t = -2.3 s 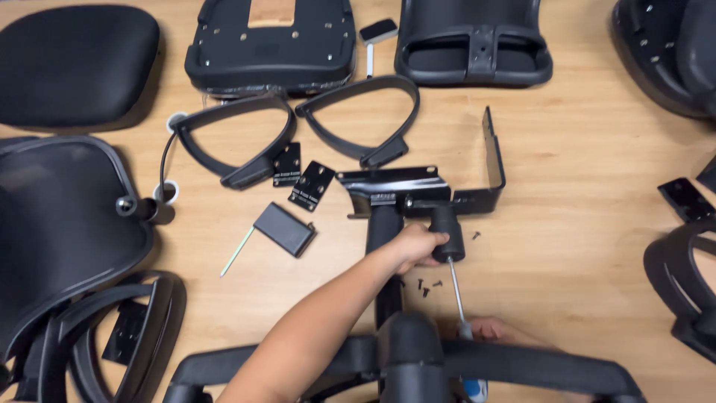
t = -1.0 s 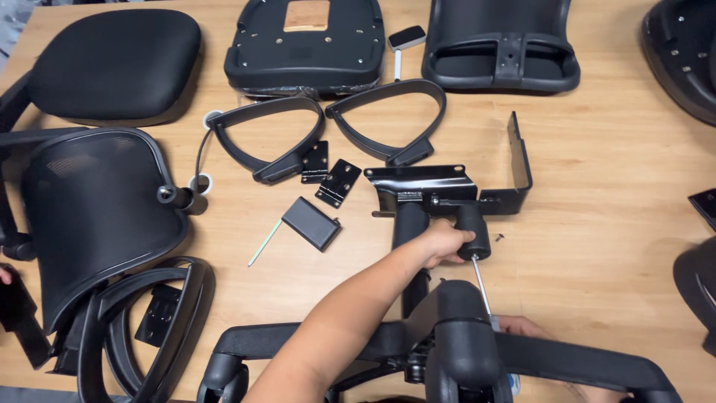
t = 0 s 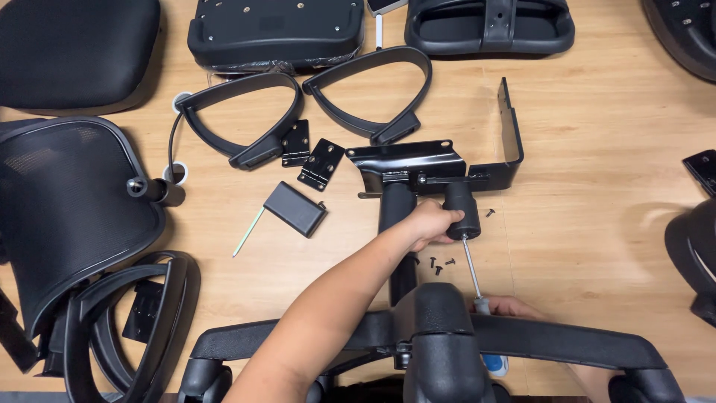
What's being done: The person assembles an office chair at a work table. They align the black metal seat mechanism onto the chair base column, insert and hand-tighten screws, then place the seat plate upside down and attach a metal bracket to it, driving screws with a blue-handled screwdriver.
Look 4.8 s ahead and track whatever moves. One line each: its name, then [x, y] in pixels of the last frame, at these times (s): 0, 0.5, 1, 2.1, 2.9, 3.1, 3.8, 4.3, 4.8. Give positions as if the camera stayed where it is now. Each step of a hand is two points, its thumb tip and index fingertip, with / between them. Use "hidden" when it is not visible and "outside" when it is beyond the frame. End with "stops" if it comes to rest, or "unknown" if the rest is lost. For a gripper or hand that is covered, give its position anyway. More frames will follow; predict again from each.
blue-handled screwdriver: [481, 305] [478, 306] [477, 306] [480, 303] [476, 306] [478, 304] [475, 310] [469, 309] [466, 310]
left hand: [462, 213]/[460, 221] [462, 213]/[461, 220] [462, 215]/[461, 222] [460, 214]/[459, 221] [462, 226]/[456, 245] [471, 263]/[466, 274] [468, 258]/[469, 266] stops
right hand: [489, 318]/[467, 312] [487, 321]/[464, 317] [489, 300]/[469, 302] [506, 301]/[476, 293] [482, 302]/[463, 289] [481, 299]/[465, 287] [482, 315]/[465, 319] [473, 325]/[460, 323] [468, 327]/[454, 326]

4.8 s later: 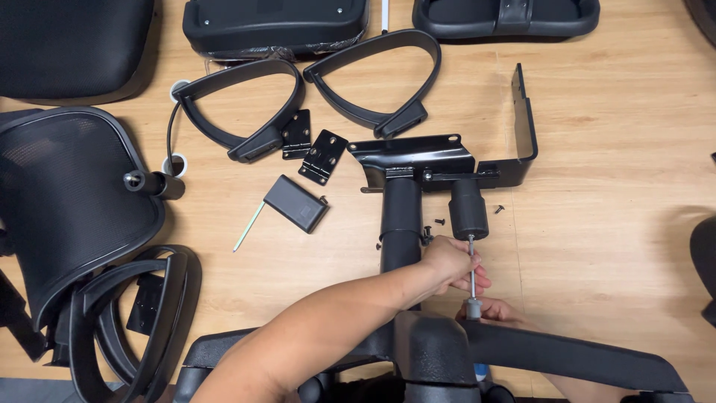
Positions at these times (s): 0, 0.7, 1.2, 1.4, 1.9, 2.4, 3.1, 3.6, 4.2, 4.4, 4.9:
blue-handled screwdriver: [473, 308] [481, 308] [511, 281] [510, 270] [525, 264] stops
black five-leg chair base with column and seat mechanism: [402, 196] [402, 196] [402, 196] [402, 196] [402, 196] [402, 195] [407, 194] [406, 192] [407, 190] [406, 199] [416, 228]
left hand: [479, 254]/[481, 262] [482, 257]/[480, 262] [472, 226]/[449, 232] [478, 209]/[468, 216] [475, 221]/[465, 223] [414, 194]/[371, 182] [422, 187]/[401, 199] [433, 178]/[422, 131] [452, 158]/[431, 151] [465, 146]/[435, 154] [522, 108]/[464, 112]
right hand: [475, 324]/[461, 321] [481, 324]/[473, 324] [497, 295]/[506, 300] [495, 286]/[520, 290] [467, 200]/[451, 211] [454, 199]/[451, 211] [451, 202]/[452, 207] [445, 193]/[448, 202] [444, 195]/[448, 202] [448, 200]/[448, 208] [488, 180]/[488, 182]

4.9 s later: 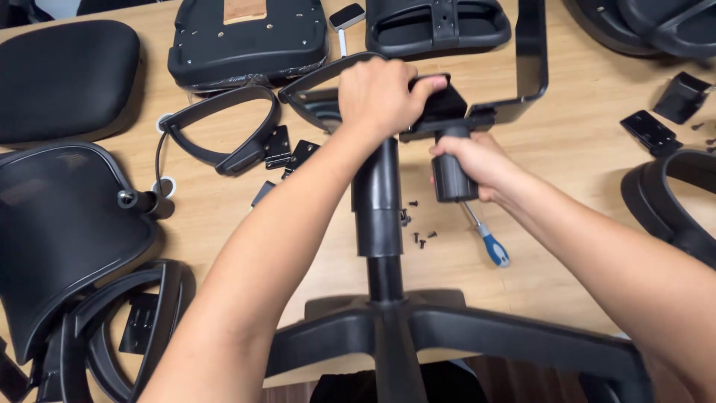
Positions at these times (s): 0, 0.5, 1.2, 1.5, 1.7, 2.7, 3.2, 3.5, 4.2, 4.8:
black five-leg chair base with column and seat mechanism: [377, 168] [370, 182] [360, 266] [361, 245] [361, 235] [356, 211] [353, 207] [347, 205] [350, 223] [342, 207]
left hand: [446, 81]/[407, 93] [462, 84]/[405, 97] [496, 267]/[411, 276] [457, 324]/[426, 326] [479, 345]/[440, 300] [482, 324]/[466, 224] [475, 309]/[460, 216] [462, 305]/[455, 217] [458, 316]/[465, 225] [455, 316]/[465, 226]
right hand: [435, 148]/[437, 153] [442, 156]/[445, 152] [441, 226]/[447, 207] [426, 266]/[444, 240] [434, 255]/[445, 233] [446, 216]/[448, 193] [419, 228]/[435, 192] [416, 241]/[429, 190] [408, 258]/[467, 205] [464, 218]/[423, 197]

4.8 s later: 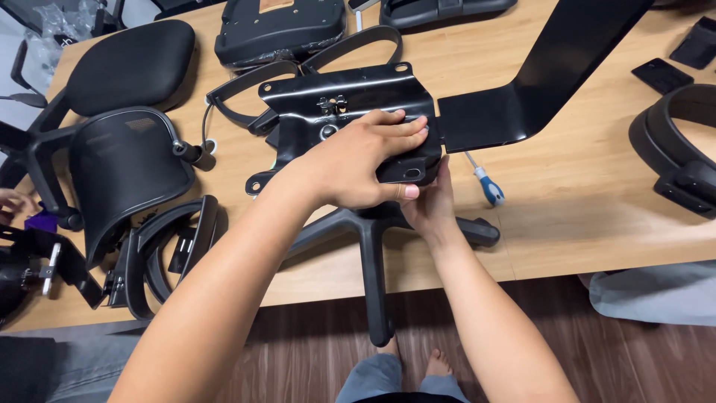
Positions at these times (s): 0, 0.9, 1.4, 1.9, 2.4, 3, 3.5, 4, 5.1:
right hand: [443, 154]/[409, 142] [444, 158]/[411, 145] [424, 156]/[422, 141] [416, 170]/[416, 149] [413, 161]/[413, 143] [396, 160]/[396, 135] [401, 160]/[401, 136] [408, 163]/[405, 143] [424, 132]/[403, 140]

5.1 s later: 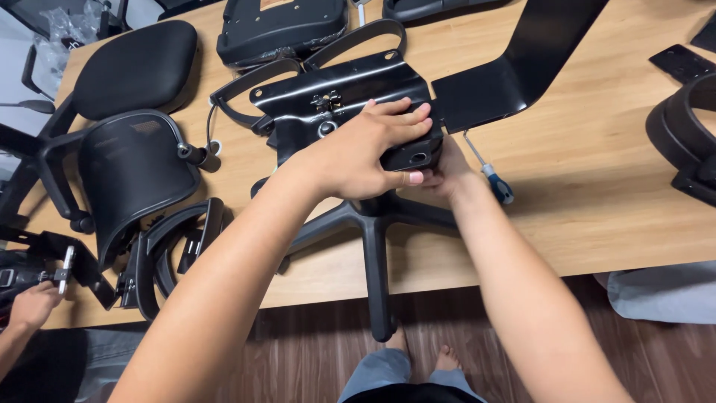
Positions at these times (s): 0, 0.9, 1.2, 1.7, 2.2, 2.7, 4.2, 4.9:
black five-leg chair base with column and seat mechanism: [331, 134] [327, 128] [326, 130] [364, 127] [395, 158] [322, 129] [267, 190] [285, 189]
left hand: [418, 184]/[428, 119] [411, 190]/[431, 128] [407, 183]/[422, 112] [403, 159]/[414, 97] [402, 148]/[416, 96] [203, 96]/[217, 84] [264, 160]/[253, 137] [367, 207]/[366, 181]
right hand: [433, 122]/[412, 131] [440, 124]/[406, 115] [439, 120]/[413, 129] [385, 136]/[404, 104] [402, 118]/[426, 98] [398, 145]/[422, 101] [305, 161]/[302, 146] [321, 243]/[315, 205]

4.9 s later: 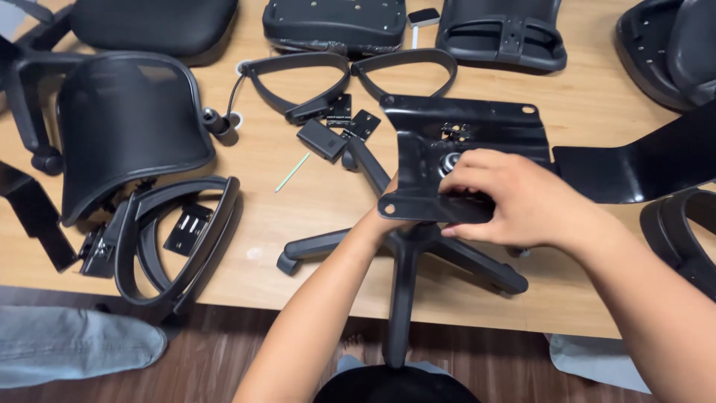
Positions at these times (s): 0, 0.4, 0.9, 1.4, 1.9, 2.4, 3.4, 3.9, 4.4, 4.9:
black five-leg chair base with column and seat mechanism: [451, 168] [444, 175] [465, 167] [456, 167] [502, 160] [544, 139] [593, 118] [538, 159] stops
left hand: [452, 208]/[460, 182] [459, 209]/[456, 169] [464, 203]/[471, 172] [349, 256]/[344, 230] [386, 243]/[377, 217] [421, 233]/[410, 211] [507, 236]/[490, 208] [435, 127]/[429, 111] [322, 62]/[316, 59] [323, 55]/[320, 78]
right hand: [448, 235]/[447, 193] [466, 225]/[468, 194] [493, 230]/[476, 186] [509, 220]/[468, 192] [556, 194]/[533, 176] [621, 166]/[589, 143] [610, 136]/[630, 91] [496, 63]/[508, 46] [371, 55]/[385, 57] [376, 54]/[379, 86]

